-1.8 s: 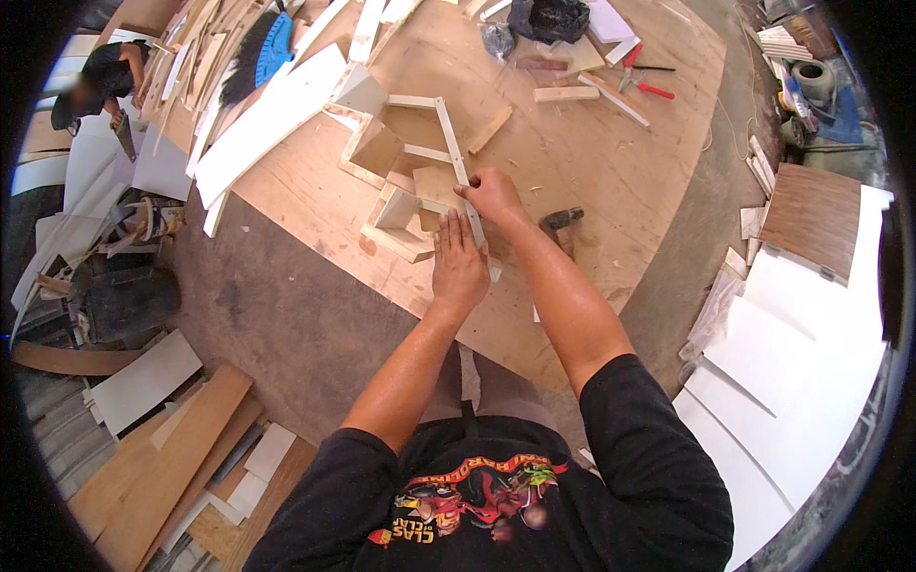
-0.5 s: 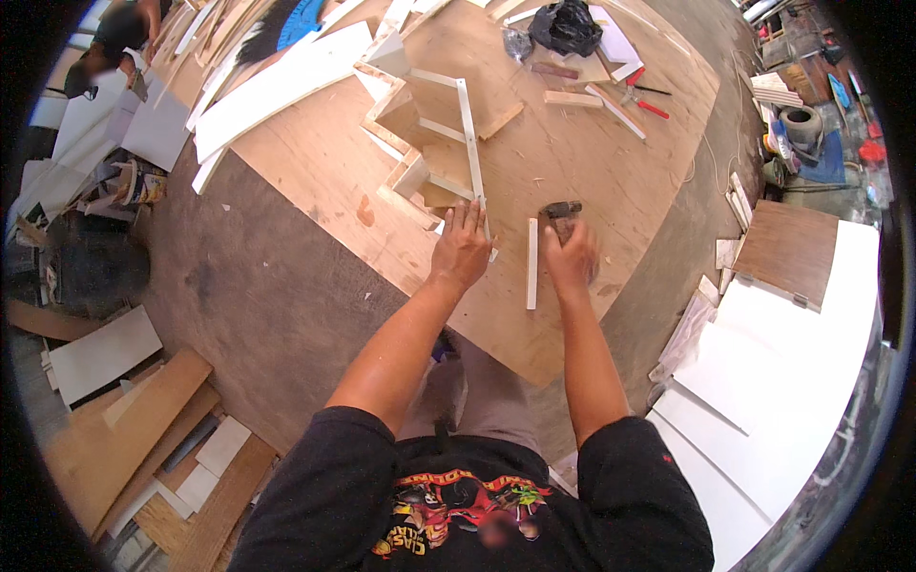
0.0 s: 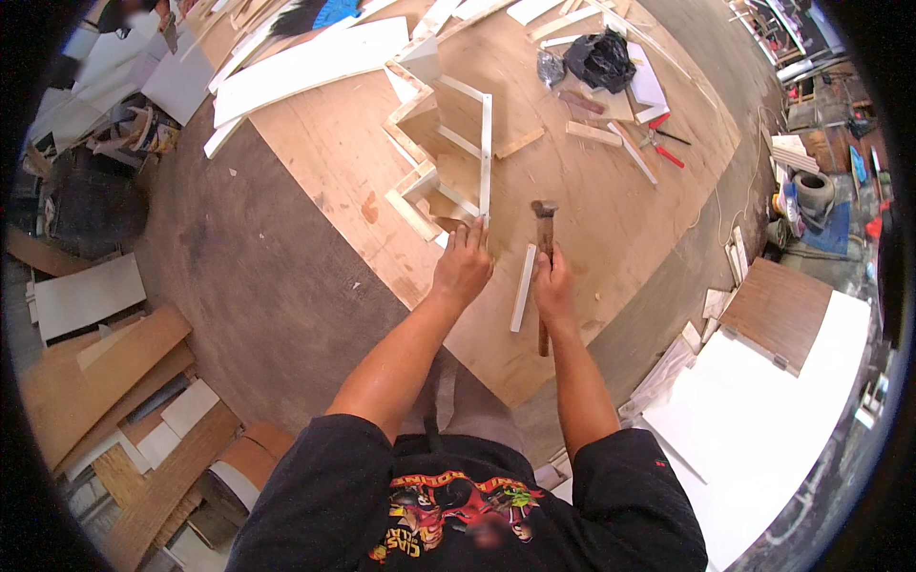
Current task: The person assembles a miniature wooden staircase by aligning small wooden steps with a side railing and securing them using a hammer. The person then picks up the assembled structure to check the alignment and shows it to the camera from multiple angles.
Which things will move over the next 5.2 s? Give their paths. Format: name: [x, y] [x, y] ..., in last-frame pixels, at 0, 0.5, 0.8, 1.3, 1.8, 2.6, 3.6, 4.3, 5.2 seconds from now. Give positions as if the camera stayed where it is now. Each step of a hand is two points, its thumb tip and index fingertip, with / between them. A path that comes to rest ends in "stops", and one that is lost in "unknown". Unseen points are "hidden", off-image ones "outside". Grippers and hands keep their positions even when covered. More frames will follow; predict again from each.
hammer with wooden handle: [545, 260] [512, 249] [509, 248] [507, 247] [517, 248] [517, 249] [514, 251] [498, 250] [506, 241]
right hand: [543, 256]/[544, 249] [520, 266]/[529, 233] [521, 265]/[528, 231] [516, 262]/[527, 231] [515, 264]/[531, 232] [521, 263]/[533, 233] [516, 269]/[531, 238] [511, 265]/[523, 232] [512, 260]/[523, 229]

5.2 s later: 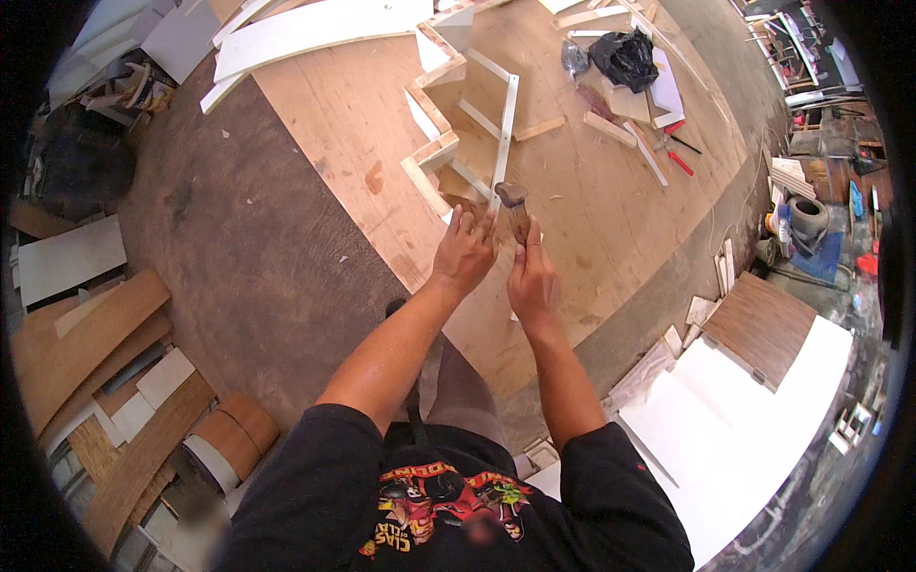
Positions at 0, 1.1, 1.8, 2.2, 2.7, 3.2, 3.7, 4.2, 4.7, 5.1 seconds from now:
miniature wooden staircase with railing: [459, 122] [448, 123] [409, 136] [410, 160] [475, 240] [588, 355] [641, 401] [698, 424] [740, 446] [771, 408]
hammer with wooden handle: [521, 227] [565, 227] stops
left hand: [491, 245]/[489, 221] [488, 246]/[487, 220] [372, 135]/[365, 145] [362, 177]/[387, 176] [428, 247]/[472, 243] [452, 330]/[498, 347] [517, 311]/[538, 322] [622, 358]/[627, 355] [699, 389]/[696, 380] [740, 366]/[736, 359]
right hand: [517, 247]/[532, 216] [492, 221]/[497, 211] [464, 208]/[472, 191] [578, 221]/[577, 191] [598, 261]/[594, 246] [698, 401]/[689, 389] [722, 472]/[718, 455] [725, 495]/[734, 472] [718, 517]/[735, 500] [759, 455]/[766, 453]

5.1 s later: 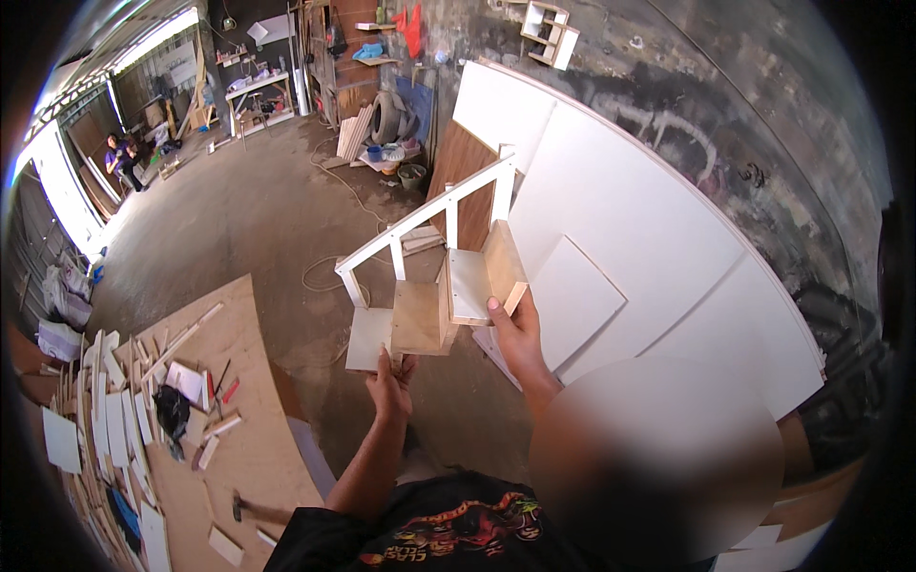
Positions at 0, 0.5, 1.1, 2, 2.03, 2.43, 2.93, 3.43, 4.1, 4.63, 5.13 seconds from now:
miniature wooden staircase with railing: [437, 283] [410, 185] [402, 117] [372, 85] [372, 82] [391, 67] [411, 48] [414, 31] [433, 16] outside [453, 2]
left hand: [381, 351]/[386, 345] [367, 246]/[375, 246] [366, 161]/[377, 162] [320, 105]/[340, 105] [320, 104]/[339, 104] [361, 88]/[368, 89] [388, 68]/[394, 69] [401, 51]/[404, 51] [421, 30]/[425, 32] [440, 9]/[449, 10] [431, 12]/[444, 11]
right hand: [489, 302]/[504, 270] [462, 179]/[469, 169] [448, 108]/[450, 105] [415, 64]/[412, 66] [415, 62]/[413, 64] [421, 50]/[427, 52] [424, 36]/[436, 33] [408, 27]/[426, 16] [420, 21]/[432, 17] outside [464, 1]/[468, 3]

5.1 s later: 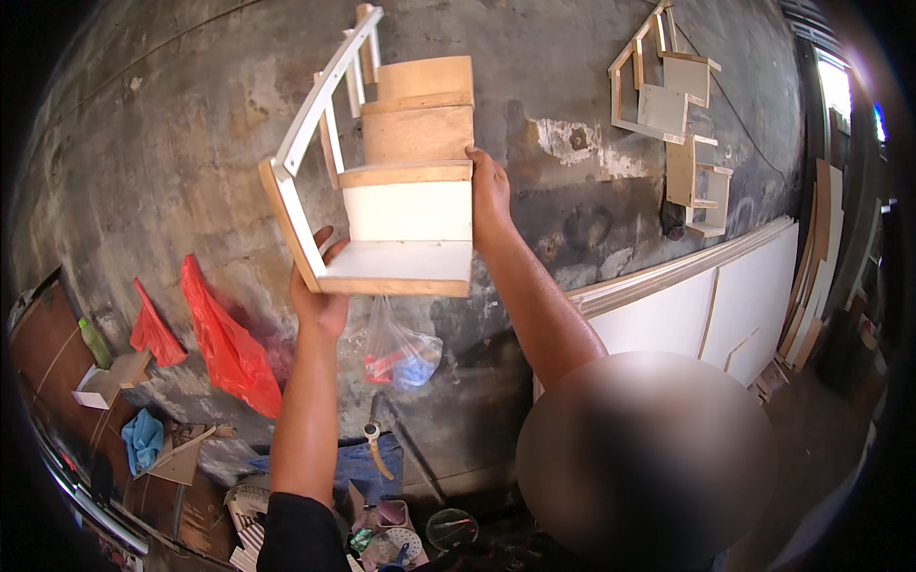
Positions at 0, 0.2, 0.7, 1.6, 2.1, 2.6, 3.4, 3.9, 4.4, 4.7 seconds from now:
miniature wooden staircase with railing: [391, 169] [393, 202] [382, 209] [356, 119] [352, 106] [354, 104] [391, 171] [432, 202] [451, 192] [462, 199]
left hand: [291, 250]/[328, 224] [310, 217]/[338, 195] [321, 193]/[348, 190] [339, 122]/[341, 150] [333, 108]/[328, 134] [333, 108]/[328, 134] [358, 131]/[375, 131] [401, 157]/[426, 158] [306, 264]/[358, 226] [384, 276]/[400, 259]
right hand: [474, 150]/[456, 153] [454, 164]/[441, 172] [459, 187]/[430, 198] [477, 169]/[467, 158] [463, 168]/[452, 160] [461, 166]/[453, 159] [529, 190]/[490, 186] [511, 185]/[485, 190] [530, 217]/[507, 215] [526, 235]/[514, 242]

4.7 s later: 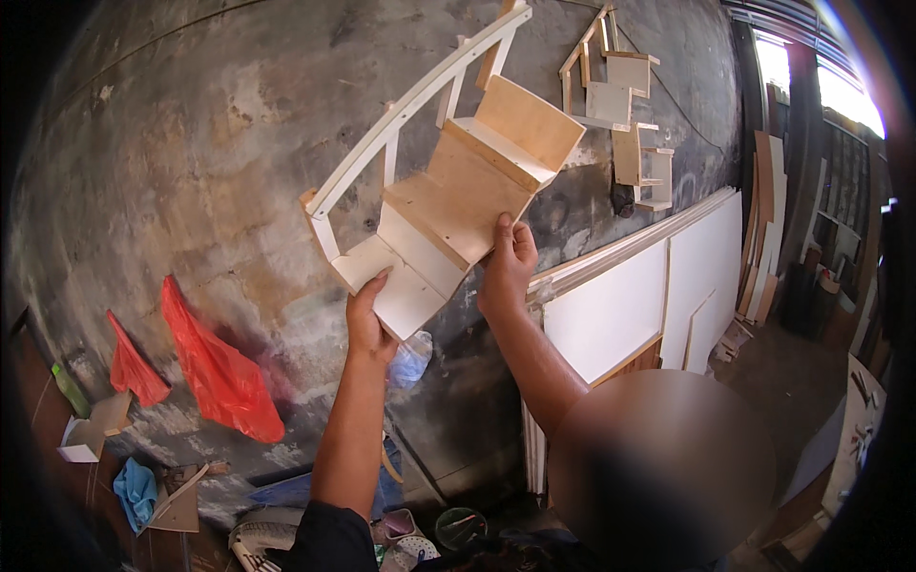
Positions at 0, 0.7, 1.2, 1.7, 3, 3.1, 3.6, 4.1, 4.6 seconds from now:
miniature wooden staircase with railing: [444, 193] [471, 209] [493, 185] [483, 179] [402, 236] [398, 239] [371, 240] [387, 235] [547, 253]
left hand: [377, 272]/[385, 257] [363, 273]/[403, 263] [336, 195]/[385, 180] [504, 203]/[481, 191] [397, 204]/[386, 191] [393, 197]/[378, 184] [289, 280]/[275, 198] [237, 324]/[280, 285] [520, 265]/[522, 246]
right hand: [505, 219]/[493, 227] [491, 254]/[517, 213] [504, 234]/[517, 230] [456, 241]/[471, 227] [415, 200]/[392, 165] [411, 196]/[396, 162] [405, 180]/[416, 160] [465, 204]/[473, 211] [628, 259]/[620, 278]

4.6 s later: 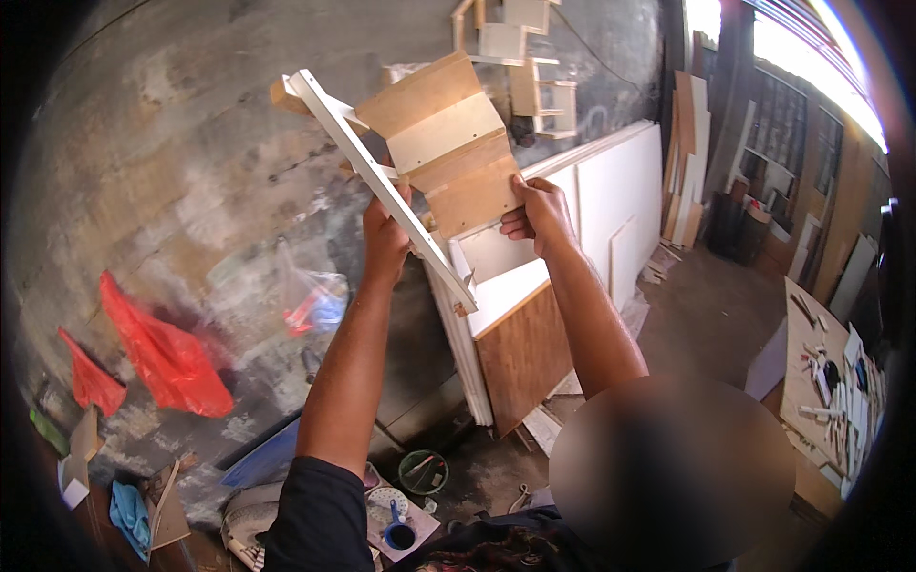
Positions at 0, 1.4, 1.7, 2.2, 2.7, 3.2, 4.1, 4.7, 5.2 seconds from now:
miniature wooden staircase with railing: [434, 179] [761, 270] [770, 276] [777, 276] [777, 275] [781, 281] [792, 287] [795, 296] [801, 303]
left hand: [407, 191]/[409, 175] [762, 245]/[757, 248] [775, 256]/[767, 265] [780, 263]/[776, 270] [781, 265]/[778, 272] [786, 274]/[784, 281] [800, 287]/[796, 291] [804, 302]/[798, 305] [809, 308]/[805, 309]
right hand: [515, 176]/[511, 196] [776, 298]/[769, 305] [780, 305]/[773, 310] [784, 299]/[779, 302] [780, 290]/[775, 297] [785, 302]/[780, 309] [786, 312]/[788, 318] [795, 299]/[791, 301] [797, 304]/[792, 307]

